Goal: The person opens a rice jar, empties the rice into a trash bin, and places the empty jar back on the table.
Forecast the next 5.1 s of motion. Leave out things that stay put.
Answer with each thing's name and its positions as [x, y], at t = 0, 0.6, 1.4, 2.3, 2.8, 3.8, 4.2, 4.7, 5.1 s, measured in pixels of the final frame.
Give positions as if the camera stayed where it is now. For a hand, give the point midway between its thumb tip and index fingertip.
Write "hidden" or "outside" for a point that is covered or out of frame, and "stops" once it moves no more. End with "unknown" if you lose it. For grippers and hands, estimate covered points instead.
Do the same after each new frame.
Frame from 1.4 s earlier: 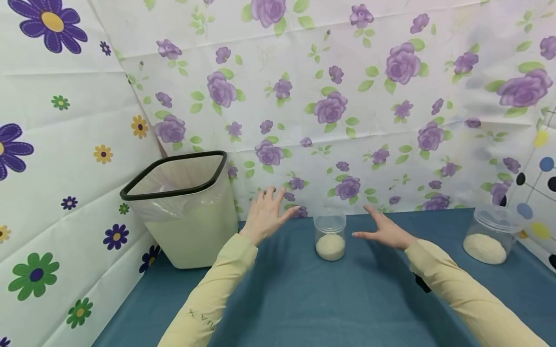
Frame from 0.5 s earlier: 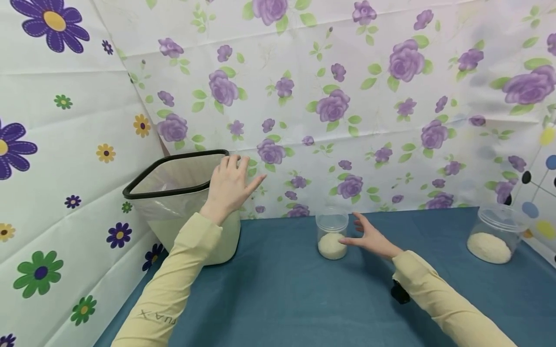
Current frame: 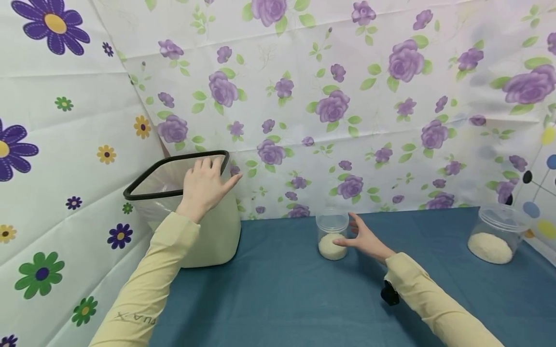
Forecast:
cream trash bin with black rim: [187, 209] [187, 209] [189, 209] [193, 210] [200, 210] [227, 207] [237, 206] [244, 206] [254, 204]
small clear rice jar: [333, 239] [333, 238] [333, 238] [341, 238] [346, 237] [359, 235] [360, 236] [361, 242] [362, 245]
clear plastic jar lid: [333, 220] [333, 218] [332, 218] [340, 217] [345, 216] [358, 212] [359, 212] [358, 217] [358, 220]
left hand: [228, 171] [214, 187] [212, 184] [217, 185] [223, 185] [251, 184] [262, 184] [273, 183] [284, 181]
right hand: [339, 224] [333, 225] [329, 228] [337, 227] [341, 226] [353, 222] [354, 221] [355, 226] [355, 232]

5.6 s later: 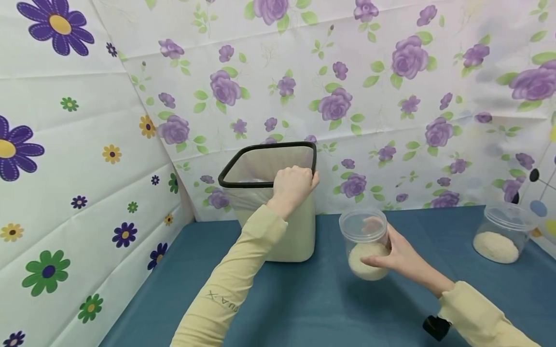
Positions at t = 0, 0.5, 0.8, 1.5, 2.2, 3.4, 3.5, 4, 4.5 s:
cream trash bin with black rim: [273, 201] [287, 200] [295, 200] [305, 199] [312, 199] stops
small clear rice jar: [367, 249] [371, 254] [375, 256] [383, 261] [381, 264] [380, 266] [379, 265] stops
clear plastic jar lid: [363, 225] [366, 230] [370, 233] [378, 237] [376, 240] [375, 242] stops
left hand: [305, 180] [322, 179] [332, 178] [345, 175] [355, 172] [356, 161] [357, 161] [364, 184] [364, 207]
right hand: [359, 236] [363, 241] [366, 243] [375, 247] [373, 250] stops

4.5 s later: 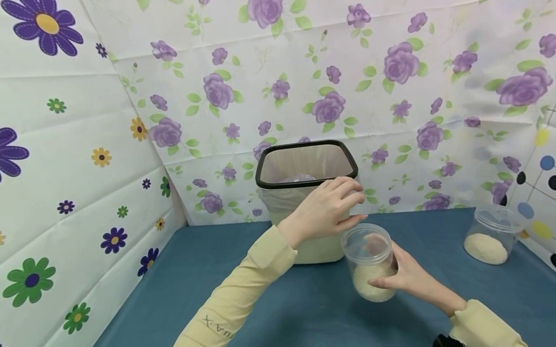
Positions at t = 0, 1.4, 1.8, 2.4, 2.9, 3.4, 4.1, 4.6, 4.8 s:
small clear rice jar: [370, 267] [363, 269] [360, 270] [360, 270] [361, 271] [359, 271] [357, 266] stops
clear plastic jar lid: [366, 243] [360, 243] [358, 243] [357, 244] [357, 245] [356, 245] [352, 241] [347, 244] [347, 245]
left hand: [358, 210] [370, 249] [367, 248] [367, 246] [367, 246] [367, 245] [363, 238] [356, 239] [351, 241]
right hand: [364, 253] [355, 254] [353, 253] [353, 251] [354, 251] [353, 252] [348, 247] [342, 251] [341, 254]

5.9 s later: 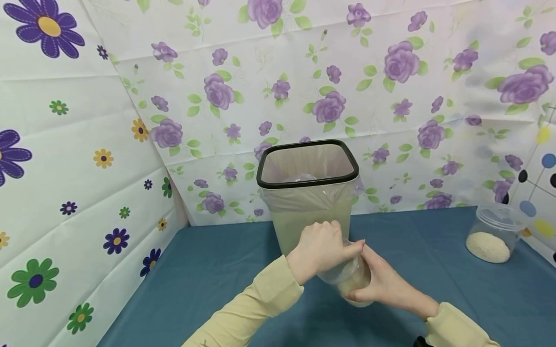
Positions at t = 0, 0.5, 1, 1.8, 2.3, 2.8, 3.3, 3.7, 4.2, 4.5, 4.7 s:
small clear rice jar: [351, 277] [351, 277] [352, 274] [351, 276] [350, 275] [349, 275] [348, 269] [347, 263] stops
clear plastic jar lid: [339, 257] [342, 257] [344, 252] [347, 252] [347, 252] [346, 251] [344, 245] [342, 240] stops
left hand: [342, 242] [337, 241] [351, 240] [361, 259] [363, 257] [363, 255] [359, 247] [356, 239] [352, 233] stops
right hand: [340, 263] [341, 261] [342, 257] [343, 264] [342, 265] [340, 263] [339, 253] [337, 247] stops

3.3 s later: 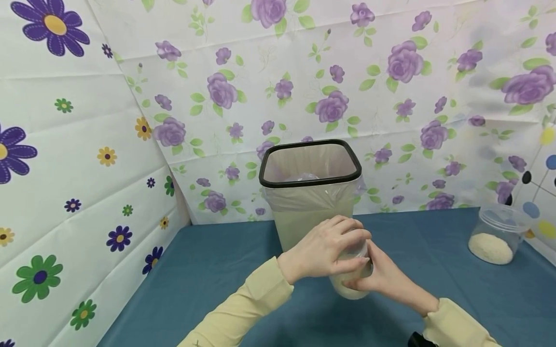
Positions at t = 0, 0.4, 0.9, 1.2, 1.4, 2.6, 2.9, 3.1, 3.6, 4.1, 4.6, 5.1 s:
left hand: [362, 247] [358, 238] [355, 233] [354, 231] [353, 230] [356, 225] [358, 232] [362, 241] [359, 251] [359, 250] [358, 247] [356, 246]

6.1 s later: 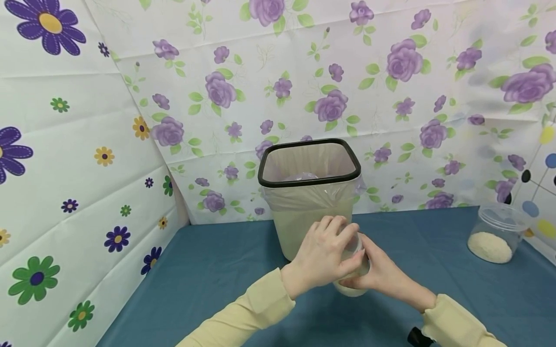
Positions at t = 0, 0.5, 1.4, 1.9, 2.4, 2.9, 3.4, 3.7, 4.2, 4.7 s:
left hand: [353, 238] [351, 236] [351, 237] [353, 231] [360, 249] [362, 260] [363, 257] [363, 255] [362, 250] [360, 244]

